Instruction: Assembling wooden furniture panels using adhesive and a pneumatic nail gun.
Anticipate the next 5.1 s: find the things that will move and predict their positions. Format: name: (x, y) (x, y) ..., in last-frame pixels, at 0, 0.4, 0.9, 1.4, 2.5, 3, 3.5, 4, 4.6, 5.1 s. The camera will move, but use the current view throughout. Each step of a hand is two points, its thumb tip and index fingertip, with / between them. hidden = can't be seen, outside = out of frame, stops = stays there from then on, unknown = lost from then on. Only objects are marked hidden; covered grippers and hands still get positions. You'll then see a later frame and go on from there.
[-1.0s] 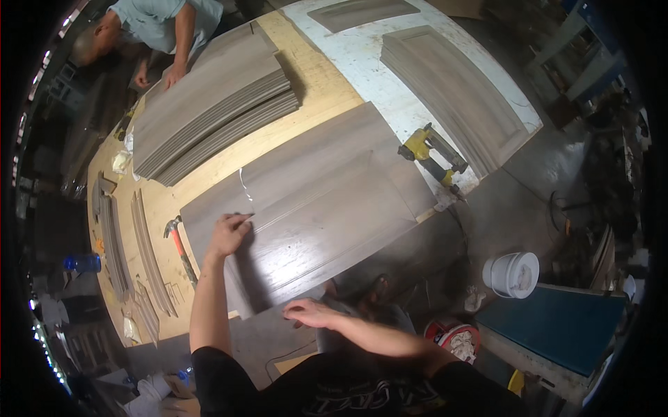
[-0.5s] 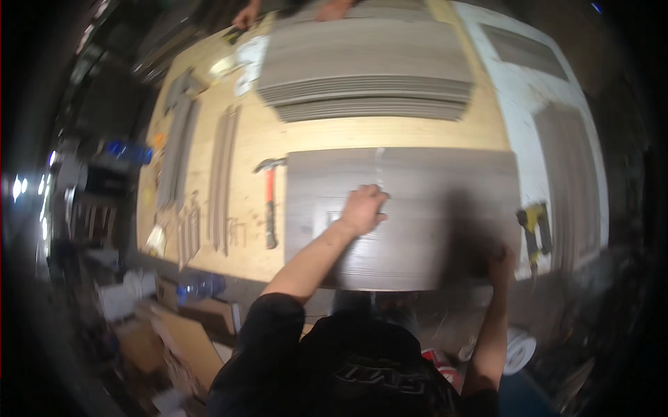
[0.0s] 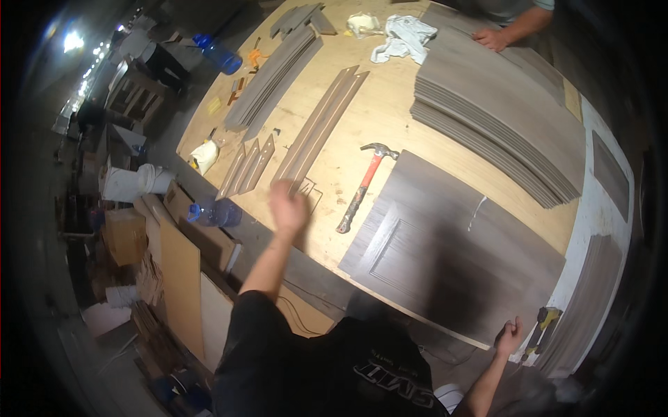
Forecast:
short mitered wooden frame piece: (245, 168) (245, 168) (247, 166) (255, 163) (511, 300) (511, 296) (510, 297) (501, 309) (503, 313) (502, 306)
left hand: (297, 195)/(293, 182) (259, 202)/(241, 187) (258, 196)/(238, 187) (251, 185)/(250, 185) (520, 271)/(518, 263) (519, 272)/(518, 262) (518, 274)/(520, 265) (519, 277)/(519, 263) (471, 328)/(490, 333) (464, 330)/(488, 332)
right hand: (508, 323)/(516, 316) (513, 325)/(521, 318) (509, 327)/(517, 321) (512, 324)/(521, 318) (498, 314)/(514, 304) (503, 305)/(516, 298) (503, 305)/(517, 299) (481, 340)/(469, 342) (478, 341)/(468, 340) (508, 353)/(508, 353)

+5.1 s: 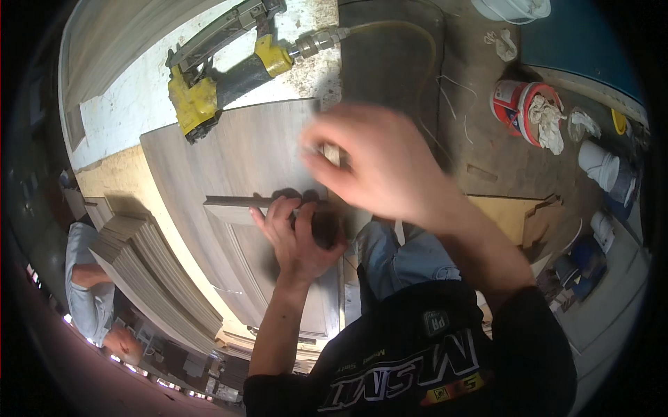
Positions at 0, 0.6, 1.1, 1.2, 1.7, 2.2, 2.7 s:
short mitered wooden frame piece: (263, 211) (273, 204) (275, 210) (275, 209) (278, 212) (284, 214) (278, 214)
yellow pneumatic nail gun: (217, 77) (234, 61) (417, 216) (405, 225) (393, 239) (392, 236) (425, 235)
left hand: (336, 231)/(314, 201) (334, 216)/(311, 189) (324, 218)/(307, 198) (320, 220)/(304, 200) (320, 231)/(304, 207) (331, 230)/(304, 208) (328, 226)/(310, 206)
right hand: (315, 160)/(319, 149) (215, 105)/(176, 88) (423, 248)/(410, 189) (411, 254)/(394, 198) (391, 267)/(379, 219) (392, 265)/(380, 217) (429, 267)/(415, 211)

